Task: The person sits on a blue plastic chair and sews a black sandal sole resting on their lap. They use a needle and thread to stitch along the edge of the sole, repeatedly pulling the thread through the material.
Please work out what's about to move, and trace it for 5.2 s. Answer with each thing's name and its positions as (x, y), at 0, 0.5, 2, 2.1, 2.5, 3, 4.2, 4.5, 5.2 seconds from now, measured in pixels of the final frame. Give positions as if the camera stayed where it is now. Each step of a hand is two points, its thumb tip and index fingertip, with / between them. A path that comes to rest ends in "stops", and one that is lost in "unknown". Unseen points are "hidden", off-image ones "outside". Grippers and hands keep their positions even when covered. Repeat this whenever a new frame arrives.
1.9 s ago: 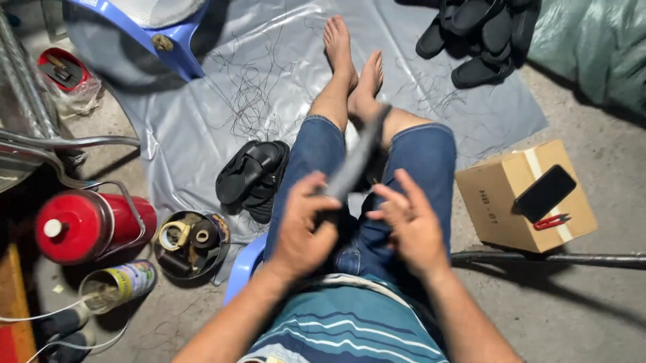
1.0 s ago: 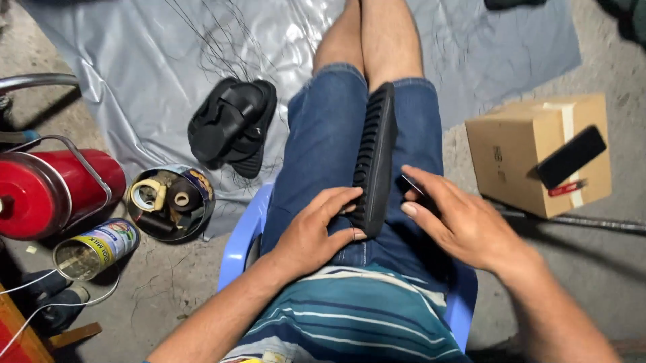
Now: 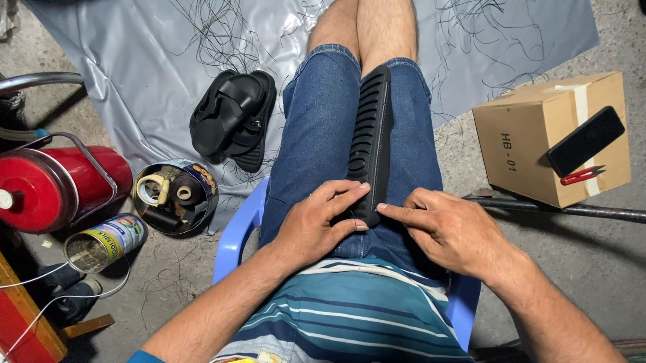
black sandal with ribbed sole: (369, 146) (370, 143) (370, 137) (371, 140) (370, 143) (368, 150) (368, 150) (368, 150) (358, 140)
sewing awl needle: (392, 211) (394, 212) (385, 203) (379, 204) (383, 205) (538, 188) (431, 196) (449, 155) (409, 1)
thin dark sewing thread: hidden hidden hidden hidden hidden (396, 202) hidden hidden (383, 40)
left hand: (365, 224)/(370, 184) (368, 220)/(370, 181) (367, 222)/(374, 215) (348, 202)/(355, 188) (352, 219)/(368, 189) (312, 220)/(326, 194) unknown
right hand: (410, 224)/(383, 212) (394, 214)/(381, 205) (386, 199)/(380, 189) (386, 215)/(379, 198) (393, 223)/(375, 207) (494, 205)/(510, 180) (408, 198)/(404, 197) (427, 158)/(424, 153) (386, 17)/(394, 25)

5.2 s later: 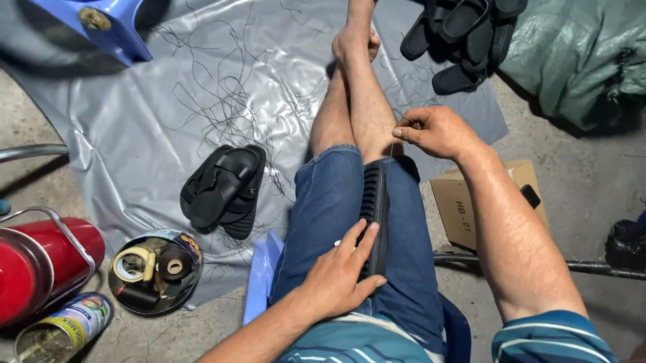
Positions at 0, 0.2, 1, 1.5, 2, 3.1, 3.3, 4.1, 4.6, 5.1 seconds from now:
sewing awl needle: (412, 125) (404, 126) (406, 212) (408, 272) (400, 273) (395, 273) (395, 274) (398, 277) (426, 283) (398, 284)
thin dark sewing thread: (393, 147) (385, 152) hidden hidden hidden hidden hidden hidden (406, 284) (388, 281)
left hand: (384, 283)/(376, 226) (375, 285)/(368, 228) (385, 297)/(376, 267) (384, 295)/(383, 277) (383, 292)/(383, 276) (383, 291)/(386, 278) (352, 294)/(361, 281) (371, 287)/(395, 264) (400, 281)/(401, 274) (382, 295)/(389, 290)
right hand: (396, 134)/(399, 138) (389, 133)/(394, 136) (451, 246)/(446, 225) (414, 300)/(399, 272) (417, 283)/(393, 274) (396, 277)/(388, 271) (403, 283)/(392, 271) (409, 292)/(392, 272) (436, 292)/(415, 261) (394, 294)/(394, 291)

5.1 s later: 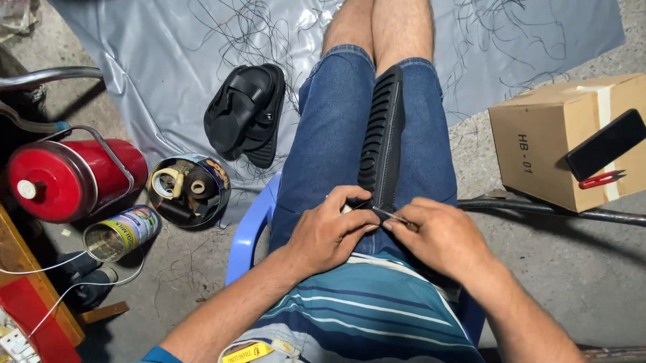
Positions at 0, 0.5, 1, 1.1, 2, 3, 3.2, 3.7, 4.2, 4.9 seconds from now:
sewing awl needle: (397, 218) (471, 192) (404, 202) (405, 198) (406, 197) (398, 201) (396, 200) (395, 197) (398, 199) (432, 196)
thin dark sewing thread: (382, 213) (407, 207) (389, 200) (386, 199) (356, 188) hidden hidden hidden hidden hidden
left hand: (369, 226)/(377, 221) (367, 230)/(374, 222) (353, 235)/(359, 232) (354, 270)/(364, 275) (262, 172)/(264, 183) (375, 221)/(371, 201) (369, 215)/(375, 202) (365, 214)/(373, 202) (370, 206)/(377, 194) (392, 218)/(392, 183)
right hand: (390, 228)/(391, 226) (480, 189)/(484, 159) (394, 202)/(389, 201) (394, 198)/(391, 196) (425, 211)/(400, 190) (409, 217)/(387, 194) (408, 207)/(387, 197) (395, 201)/(388, 195) (399, 207)/(390, 199) (460, 216)/(425, 185)

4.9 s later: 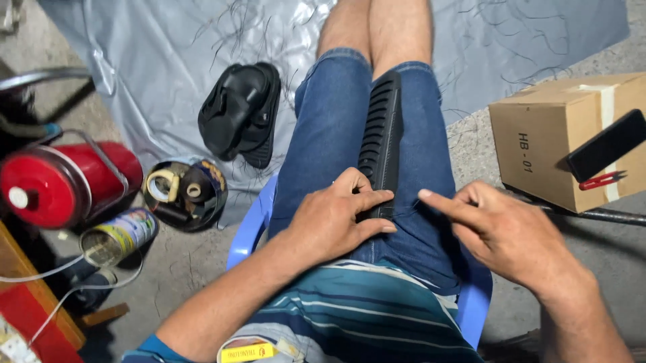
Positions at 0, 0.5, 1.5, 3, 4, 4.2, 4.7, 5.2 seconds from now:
black sandal with ribbed sole: (381, 148) (383, 153) (378, 159) (378, 153) (380, 155) (380, 155) (380, 155) (393, 183)
sewing awl needle: (432, 205) (414, 220) (416, 199) (398, 207) (394, 208) (394, 206) (397, 205) (401, 249)
thin dark sewing thread: hidden (392, 215) hidden hidden hidden (352, 219) (357, 211) (378, 250)
left hand: (391, 230)/(391, 192) (379, 210)/(383, 208) (354, 267)/(361, 269) (372, 233)/(369, 208) (340, 225)/(346, 219) (341, 246)/(348, 243) (311, 227)/(316, 223) (364, 261)/(373, 253)
right hand: (460, 225)/(425, 194) (404, 217)/(407, 222) (403, 199)/(398, 193) (415, 215)/(387, 200) (398, 212)/(387, 205) (399, 213)/(388, 206) (399, 213)/(389, 204) (415, 259)/(393, 242)

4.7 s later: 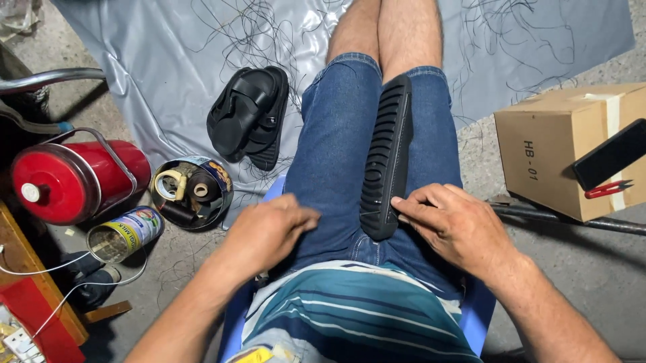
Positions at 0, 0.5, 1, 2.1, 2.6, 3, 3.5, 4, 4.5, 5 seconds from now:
black sandal with ribbed sole: (388, 157) (399, 186) (385, 180) (382, 176) (386, 183) stops
sewing awl needle: (403, 208) (407, 250) (399, 250) (433, 247) (448, 280) (426, 258) (401, 257) (562, 249) (396, 239) (417, 245)
thin dark sewing thread: (363, 213) (384, 250) hidden (406, 250) (391, 230) (390, 245) (385, 262) (414, 251) (395, 244) (376, 238)
left hand: (317, 227)/(322, 224) (370, 261)/(379, 253) (352, 258)/(394, 235) (390, 258)/(395, 246) (378, 233)/(381, 231) (378, 242)/(383, 238) (369, 267)/(375, 262) (362, 276)/(368, 269) (343, 304)/(352, 306) (354, 254)/(376, 234)
right hand: (405, 215)/(395, 207) (420, 261)/(399, 244) (432, 279)/(399, 244) (451, 279)/(429, 227) (411, 294)/(412, 217) (390, 258)/(387, 241) (403, 254)/(402, 252) (542, 228)/(563, 209) (391, 239)/(383, 231) (398, 239)/(394, 229)

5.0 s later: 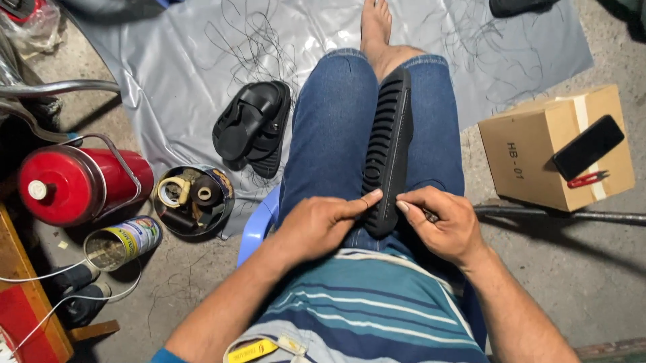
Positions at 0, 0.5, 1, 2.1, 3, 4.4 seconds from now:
sewing awl needle: (418, 209) (409, 201) (404, 202) (401, 203) (409, 207) (633, 165)
thin dark sewing thread: (380, 203) (363, 199) hidden hidden hidden (408, 208)
left hand: (360, 217)/(380, 197) (286, 174)/(279, 164) (380, 223)/(374, 200) (378, 219)/(382, 207) (362, 212)/(399, 188) (376, 234)/(380, 228)
right hand: (400, 205)/(396, 196) (435, 220)/(402, 194) (429, 212)/(393, 195) (409, 213)/(395, 198) (436, 228)/(409, 201) (593, 145)/(601, 149)

